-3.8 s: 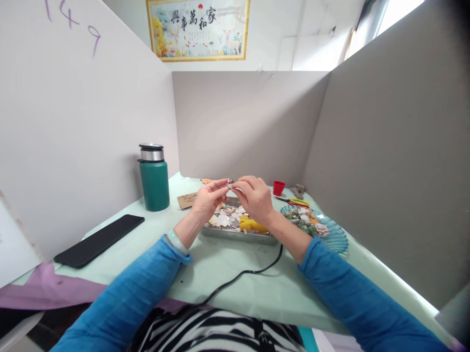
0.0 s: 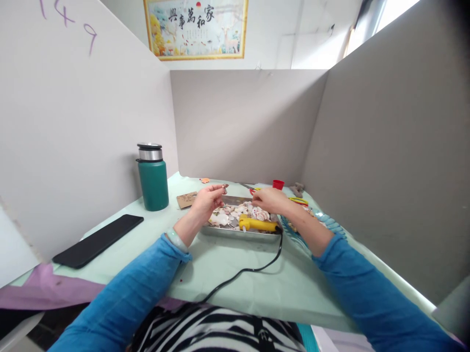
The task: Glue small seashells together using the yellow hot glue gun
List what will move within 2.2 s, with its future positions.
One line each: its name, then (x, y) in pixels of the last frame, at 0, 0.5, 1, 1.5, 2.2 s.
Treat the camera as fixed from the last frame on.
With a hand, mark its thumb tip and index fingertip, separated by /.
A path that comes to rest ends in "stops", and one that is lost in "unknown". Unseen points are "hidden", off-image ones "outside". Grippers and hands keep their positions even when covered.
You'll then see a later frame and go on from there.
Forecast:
yellow hot glue gun: (252, 224) (259, 195) stops
right hand: (254, 203)/(256, 206) (260, 202)/(255, 199) (250, 209)/(247, 206) stops

